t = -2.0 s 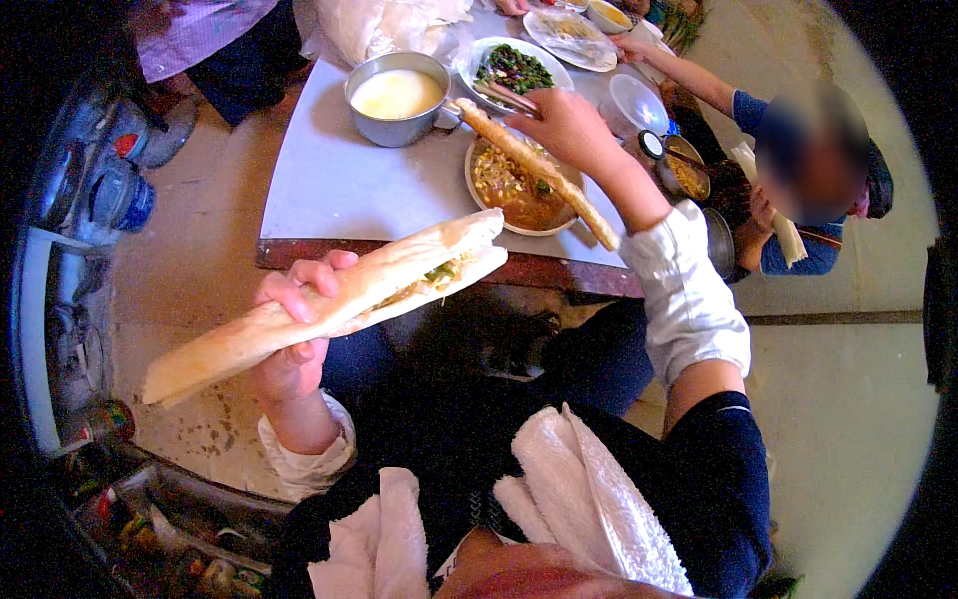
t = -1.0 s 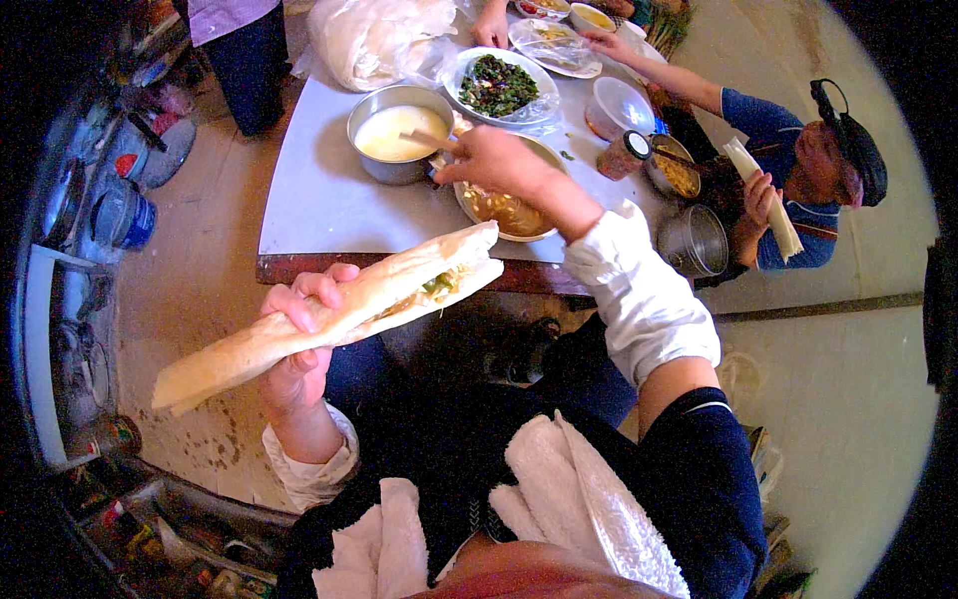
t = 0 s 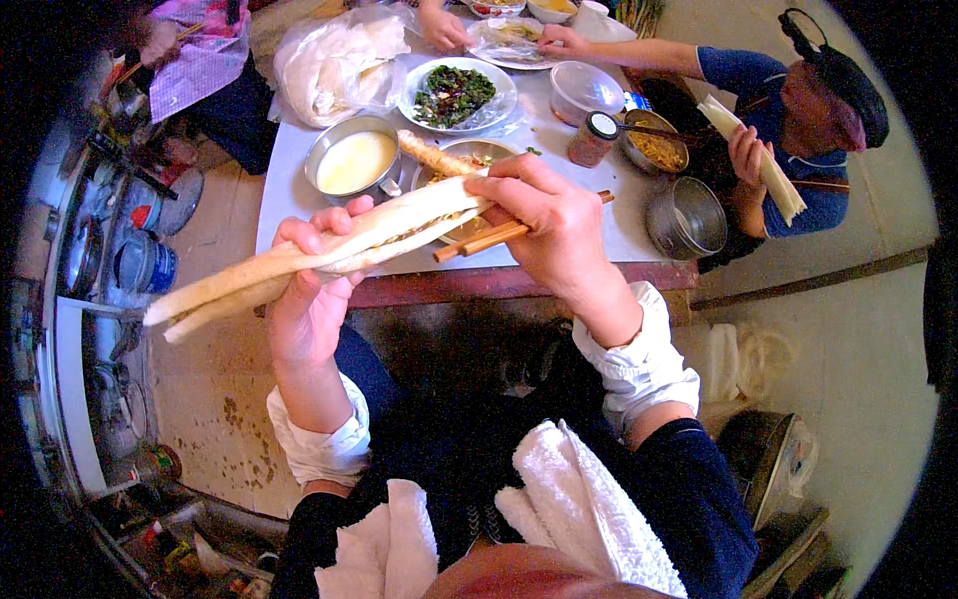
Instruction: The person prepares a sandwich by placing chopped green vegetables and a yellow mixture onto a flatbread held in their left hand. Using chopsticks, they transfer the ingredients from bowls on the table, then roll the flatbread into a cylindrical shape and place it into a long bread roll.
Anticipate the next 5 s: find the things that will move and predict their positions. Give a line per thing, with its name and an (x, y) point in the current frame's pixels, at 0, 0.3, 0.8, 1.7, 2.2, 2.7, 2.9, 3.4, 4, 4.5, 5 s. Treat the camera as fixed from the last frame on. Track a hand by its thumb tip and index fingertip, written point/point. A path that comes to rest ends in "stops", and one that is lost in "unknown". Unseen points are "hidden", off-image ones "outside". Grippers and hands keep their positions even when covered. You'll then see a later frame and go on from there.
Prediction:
filled flatbread wrap: (329, 247) (335, 176) (327, 177) (328, 204) (327, 210) (330, 218) (327, 221) (319, 216) stops
pair of wooden chopsticks: (512, 231) (539, 227) (529, 222) (520, 236) (515, 244) (514, 253) (510, 256) (513, 258) (511, 254) stops
left hand: (303, 275)/(311, 252) (301, 183)/(325, 166) (302, 179)/(327, 163) (301, 224)/(322, 193) (296, 224)/(320, 199) (293, 236)/(318, 208) (290, 237)/(317, 209) (294, 229)/(321, 200) (297, 225)/(324, 196) (298, 219)/(325, 191) unknown
right hand: (491, 210)/(477, 188) (504, 182)/(493, 152) (498, 181)/(488, 155) (494, 199)/(484, 169) (490, 207)/(478, 182) (486, 216)/(479, 189) stops

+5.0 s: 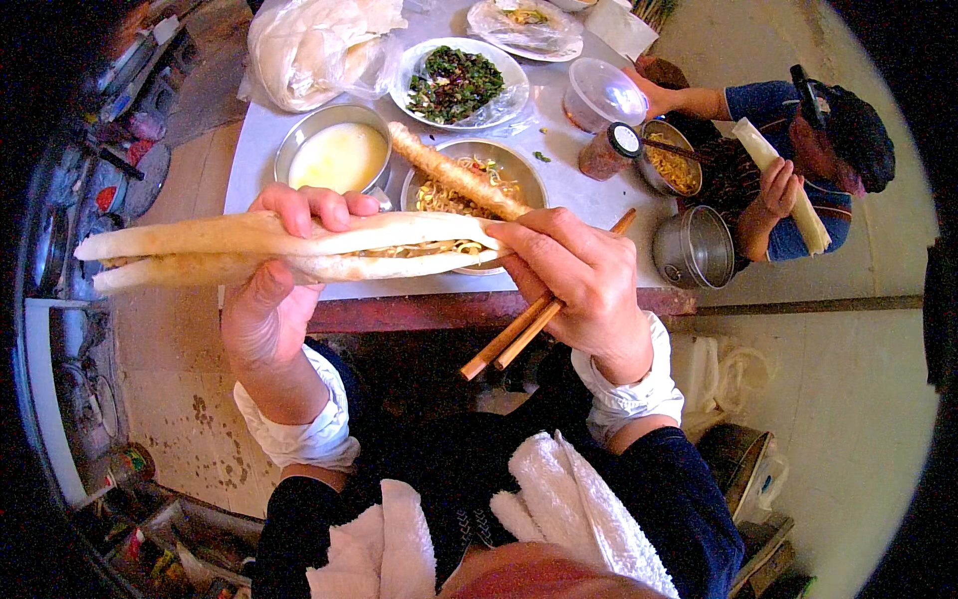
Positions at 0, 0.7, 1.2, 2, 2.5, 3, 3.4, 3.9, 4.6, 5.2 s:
filled flatbread wrap: (296, 249) (288, 250) (279, 260) (284, 246) (284, 254) (293, 259) (269, 249) (276, 284) (309, 273) (280, 290)
pair of wooden chopsticks: (543, 305) (534, 305) (533, 311) (526, 289) (513, 305) (499, 301) (513, 290) (494, 260) (474, 245) (509, 237)
right hand: (514, 262)/(507, 230) (506, 246)/(494, 222) (502, 254)/(493, 229) (490, 246)/(486, 216) (490, 262)/(483, 232) (478, 258)/(480, 217) (474, 249)/(480, 221) (452, 251)/(459, 230) (472, 248)/(470, 224) (484, 244)/(483, 222)

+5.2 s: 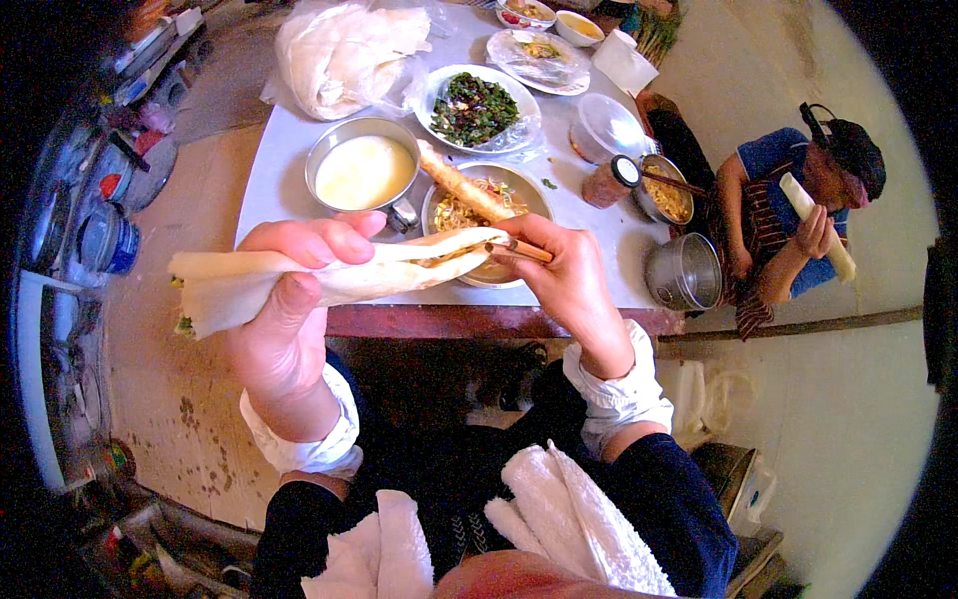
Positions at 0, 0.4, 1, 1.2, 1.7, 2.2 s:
filled flatbread wrap: (329, 276) (334, 277) (331, 293) (372, 307) (451, 392) (495, 446)
pair of wooden chopsticks: (524, 250) (527, 246) (529, 237) (544, 226) (552, 233) (560, 237)
left hand: (289, 284)/(317, 255) (305, 283)/(331, 252) (349, 322)/(371, 280) (422, 332)/(433, 304) (480, 431)/(482, 395) (557, 511)/(559, 479)

